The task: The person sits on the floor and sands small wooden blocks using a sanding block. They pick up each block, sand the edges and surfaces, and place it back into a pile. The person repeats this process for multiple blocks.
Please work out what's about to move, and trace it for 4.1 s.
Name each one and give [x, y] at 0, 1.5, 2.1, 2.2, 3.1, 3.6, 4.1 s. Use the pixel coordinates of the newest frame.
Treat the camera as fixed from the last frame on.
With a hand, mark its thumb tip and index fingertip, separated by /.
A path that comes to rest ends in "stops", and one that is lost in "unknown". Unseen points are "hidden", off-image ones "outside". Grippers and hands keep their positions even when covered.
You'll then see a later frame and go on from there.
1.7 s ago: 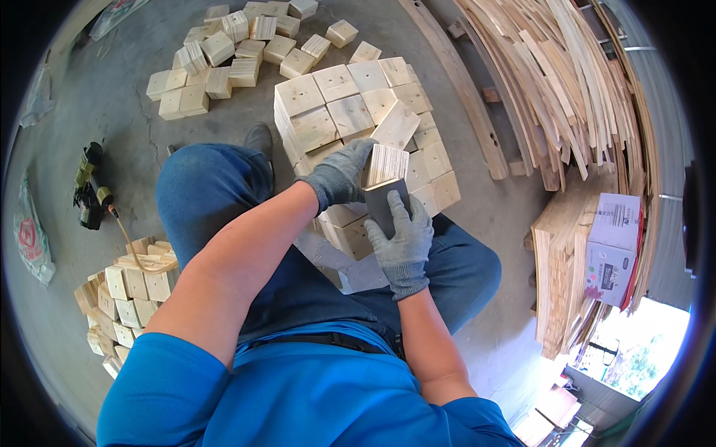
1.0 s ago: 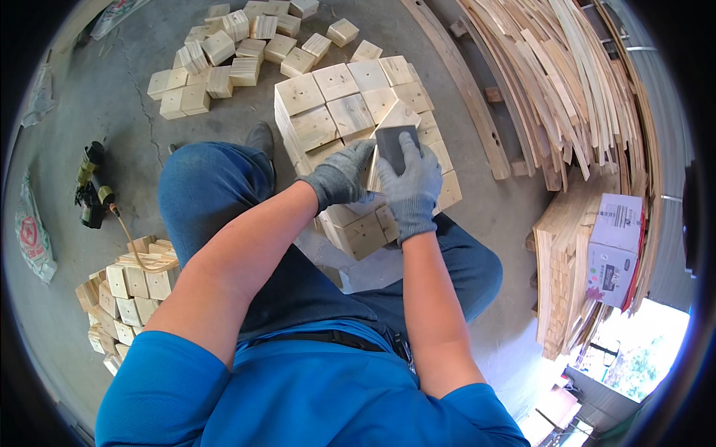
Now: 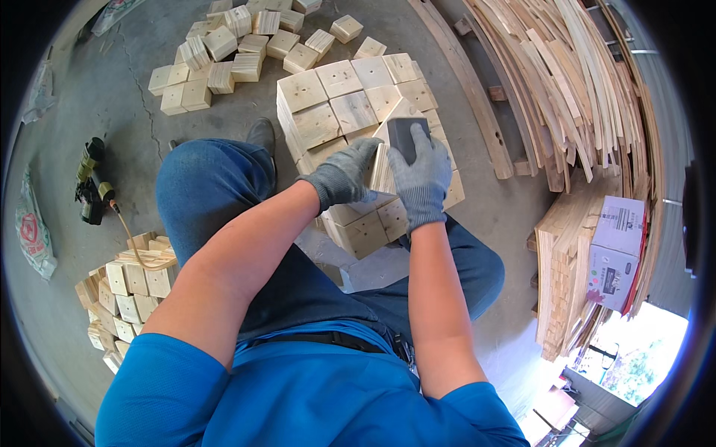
dark gray sanding block: [408, 141] [396, 192] [414, 158] [406, 180] [417, 160] [407, 174] [411, 165]
right hand: [391, 153]/[417, 129] [383, 210]/[406, 179] [398, 169]/[422, 144] [391, 195]/[417, 166] [401, 171]/[427, 146] [394, 189]/[417, 161] [395, 178]/[421, 153]

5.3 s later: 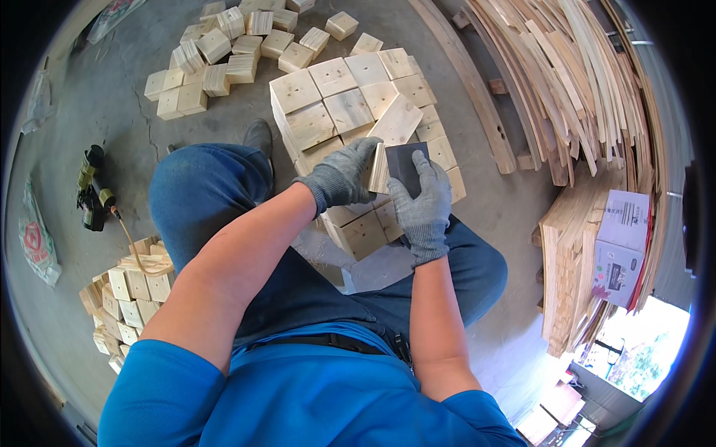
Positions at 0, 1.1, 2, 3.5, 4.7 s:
dark gray sanding block: [407, 168] [414, 154] [407, 180] [412, 140] [404, 189]
right hand: [393, 182]/[418, 155] [399, 165]/[425, 143] [392, 197]/[419, 169] [397, 154]/[421, 128] [390, 205]/[415, 176]

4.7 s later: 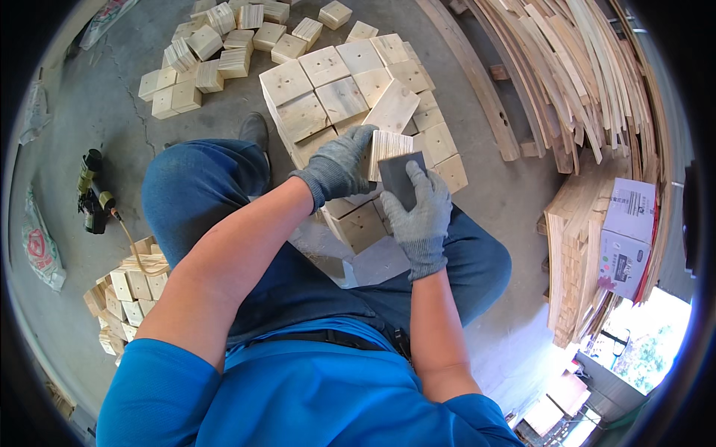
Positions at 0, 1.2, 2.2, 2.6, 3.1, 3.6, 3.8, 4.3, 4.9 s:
dark gray sanding block: [402, 179] [408, 152] stops
right hand: [387, 196]/[412, 165] [394, 167]/[418, 138] stops

